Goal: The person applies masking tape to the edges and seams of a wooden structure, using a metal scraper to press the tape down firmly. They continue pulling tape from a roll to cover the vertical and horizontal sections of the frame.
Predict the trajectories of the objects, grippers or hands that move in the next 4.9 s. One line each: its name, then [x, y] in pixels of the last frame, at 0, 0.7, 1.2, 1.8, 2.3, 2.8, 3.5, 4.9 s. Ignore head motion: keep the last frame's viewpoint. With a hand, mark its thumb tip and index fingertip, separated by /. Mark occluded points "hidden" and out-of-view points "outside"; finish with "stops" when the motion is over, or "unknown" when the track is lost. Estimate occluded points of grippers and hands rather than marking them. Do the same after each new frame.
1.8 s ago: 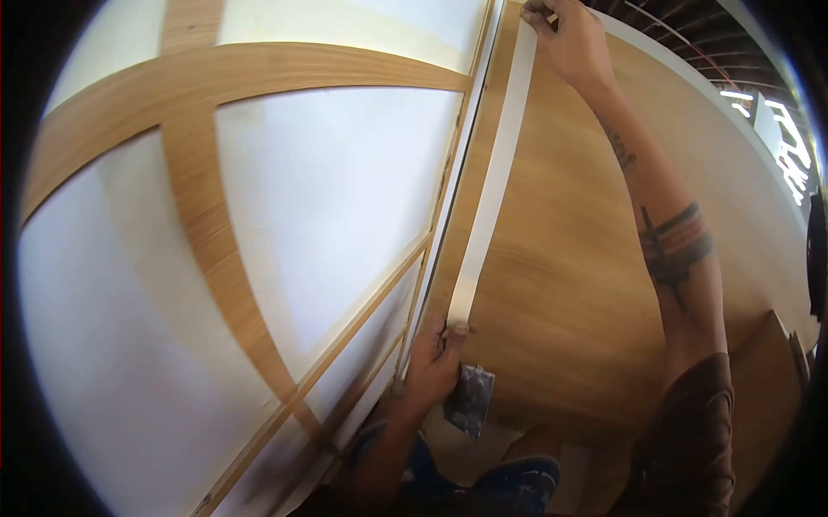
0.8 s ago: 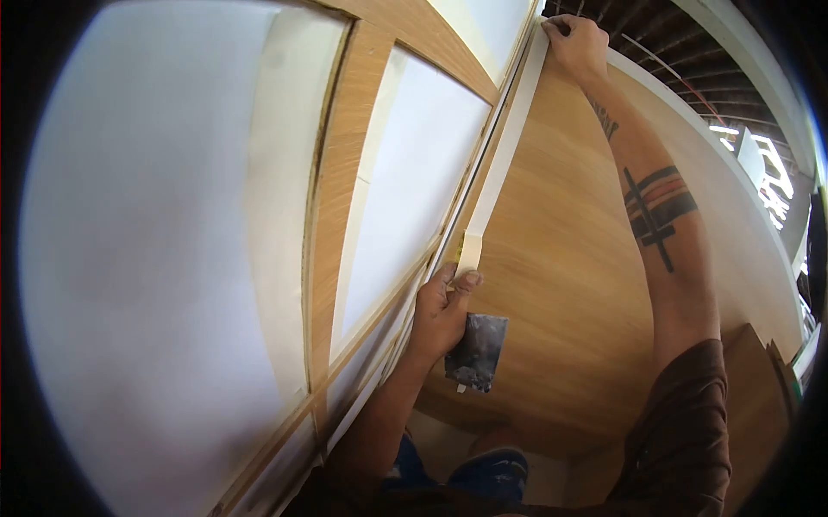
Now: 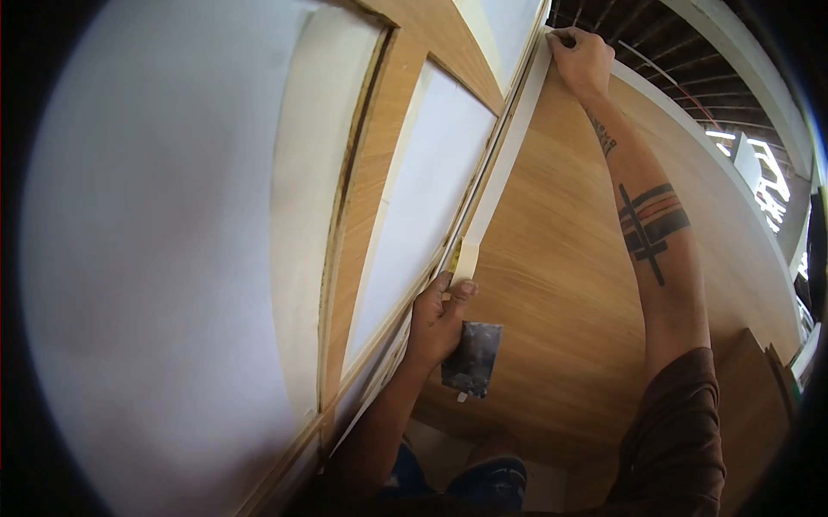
roll of masking tape: [464, 265] [465, 266] [466, 257] [450, 282] [456, 295] [454, 289] [452, 280] [446, 295]
metal scraper: [472, 358] [470, 353] [468, 335] [469, 350] [469, 374] [468, 373] [464, 370] [450, 406]
left hand: [470, 280]/[471, 280] [468, 277]/[471, 283] [470, 262]/[470, 288] [459, 285]/[452, 303] [464, 301]/[467, 309] [462, 298]/[466, 306] [460, 290]/[464, 301] [445, 312]/[453, 323]
right hand: [551, 32]/[554, 28] [548, 36]/[556, 29] [544, 31]/[555, 35] [547, 44]/[560, 46] [546, 48]/[557, 37] [549, 48]/[555, 40] [519, 65]/[536, 80] [540, 30]/[545, 36]

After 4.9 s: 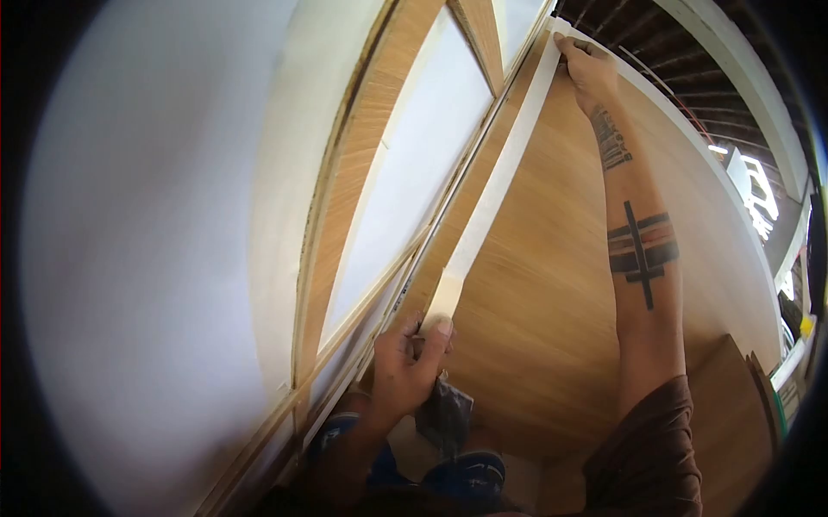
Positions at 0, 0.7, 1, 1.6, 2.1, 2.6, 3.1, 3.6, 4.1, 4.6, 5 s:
roll of masking tape: [442, 304] [429, 273] [425, 271] [430, 269] [429, 269] [428, 268] [427, 270] [426, 271] [425, 268] [434, 262] [435, 259]
metal scraper: [445, 415] [441, 372] [440, 371] [445, 365] [444, 367] [443, 366] [441, 365] [441, 361] [439, 359] [446, 347] [457, 328]
left hand: [442, 322]/[448, 332] [439, 283]/[438, 289] [434, 281]/[436, 294] [437, 277]/[442, 292] [436, 279]/[440, 292] [436, 278]/[438, 291] [435, 281]/[438, 292] [434, 279]/[437, 291] [432, 277]/[436, 290] [442, 270]/[441, 282] [443, 260]/[440, 281]
right hand: [554, 34]/[557, 40] [560, 23]/[566, 26] [556, 19]/[564, 19] [554, 24]/[562, 25] [553, 25]/[561, 26] [549, 26]/[562, 26] [551, 27]/[561, 26] [549, 29]/[559, 43] [545, 32]/[566, 38] stops

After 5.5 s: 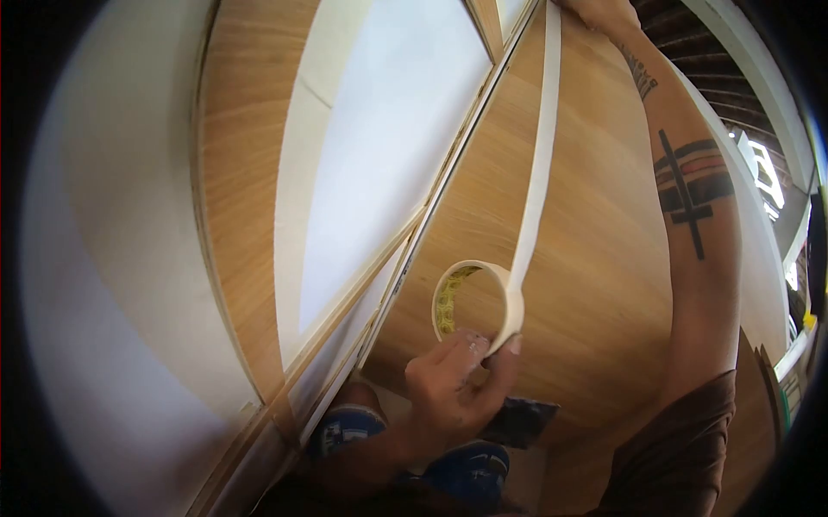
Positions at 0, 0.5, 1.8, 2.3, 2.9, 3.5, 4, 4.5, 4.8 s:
roll of masking tape: [477, 309] [420, 273] hidden hidden [430, 232] [447, 241] stops
metal scraper: [520, 421] [471, 355] hidden hidden [460, 301] [472, 296] stops
left hand: [510, 343]/[498, 348] [445, 283]/[439, 298] unknown

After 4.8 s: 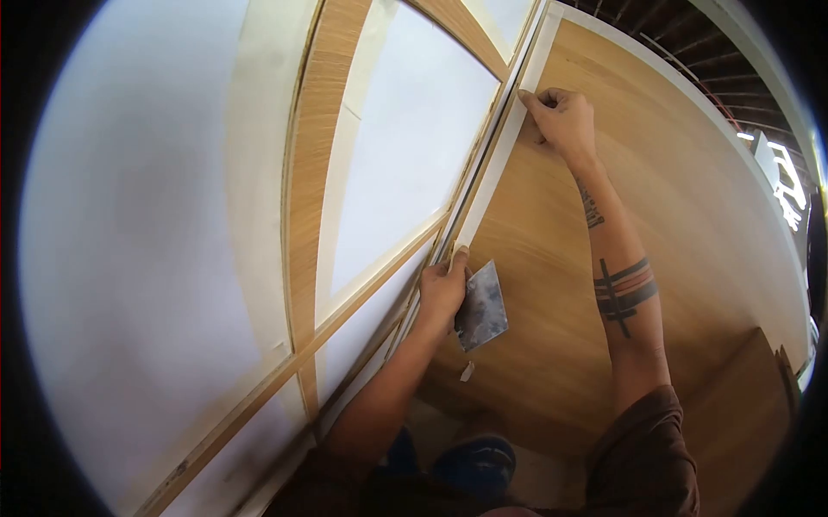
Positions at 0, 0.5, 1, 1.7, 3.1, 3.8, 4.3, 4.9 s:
metal scraper: [481, 309] [482, 312] [480, 309] [479, 307] [478, 308] [478, 308] [476, 311] [474, 351]
left hand: [464, 244]/[468, 273] [466, 250]/[466, 277] [462, 247]/[466, 279] [461, 243]/[463, 272] [461, 243]/[466, 276] [460, 242]/[465, 277] [465, 242]/[471, 274] [465, 267]/[469, 283]
right hand: [525, 91]/[534, 111] [525, 98]/[534, 115] [524, 95]/[533, 112] [541, 51]/[570, 67] [544, 20]/[568, 38] [514, 138]/[536, 161] [498, 143]/[518, 170] [501, 141]/[521, 167]

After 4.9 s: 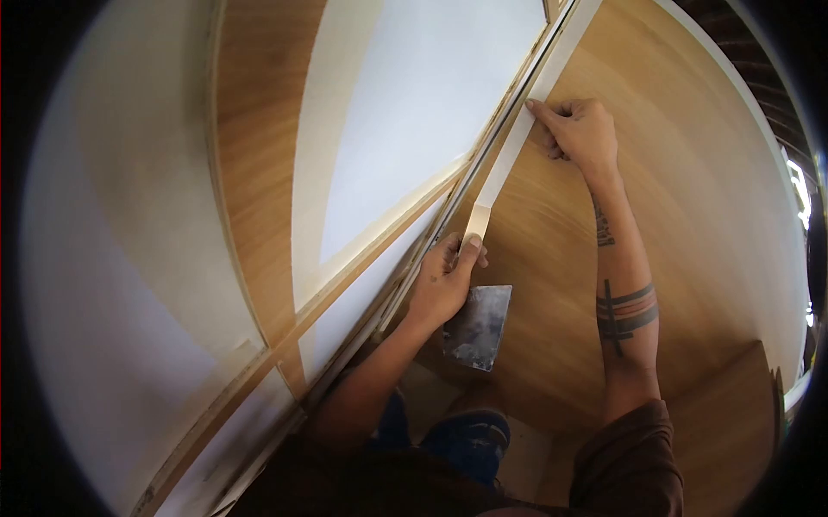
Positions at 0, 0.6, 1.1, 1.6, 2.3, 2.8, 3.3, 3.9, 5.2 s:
roll of masking tape: [475, 230] [473, 229] [473, 229] [473, 229] [471, 233] [475, 230] [470, 234] [456, 243] [456, 249]
metal scraper: [477, 327] [476, 322] [473, 323] [474, 323] [471, 318] [475, 329] [486, 308] stops
left hand: [478, 235]/[480, 252] [475, 233]/[483, 246] [473, 232]/[479, 250] [475, 234]/[482, 244] [470, 237]/[478, 250] [476, 255]/[479, 254] [478, 238]/[474, 250] [466, 237]/[461, 264] [467, 235]/[456, 264]
right hand: [532, 102]/[551, 133] [535, 102]/[552, 138] [537, 103]/[554, 138] [536, 102]/[552, 136] [540, 91]/[560, 114] [562, 33]/[582, 57] [564, 41]/[582, 70] [486, 185]/[506, 217] [489, 180]/[504, 209]

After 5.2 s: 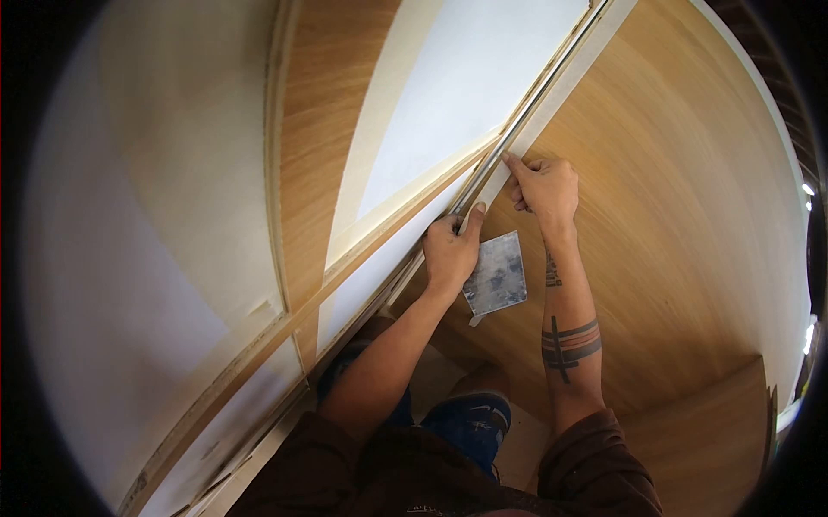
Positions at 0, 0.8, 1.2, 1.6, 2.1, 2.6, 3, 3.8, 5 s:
roll of masking tape: [470, 217] [471, 217] [458, 218] [458, 212] [455, 238] [469, 212] [476, 212] [449, 246] [433, 251]
metal scraper: [495, 274] [496, 274] [491, 266] [492, 252] [468, 294] [470, 294] [474, 298] [469, 298] [452, 298]
left hand: [482, 204]/[467, 232] [483, 207]/[468, 226] [468, 208]/[457, 224] [469, 199]/[455, 217] [470, 246]/[447, 222] [477, 238]/[466, 228] [476, 232]/[465, 222] [456, 241]/[441, 266] [442, 243]/[430, 264]
right hand: [508, 153]/[519, 183] [514, 150]/[529, 182] [548, 75]/[568, 109] [564, 77]/[579, 114] [545, 86]/[563, 94] [533, 122]/[542, 146] [514, 143]/[525, 180] [511, 141]/[521, 173] [481, 185]/[494, 212]

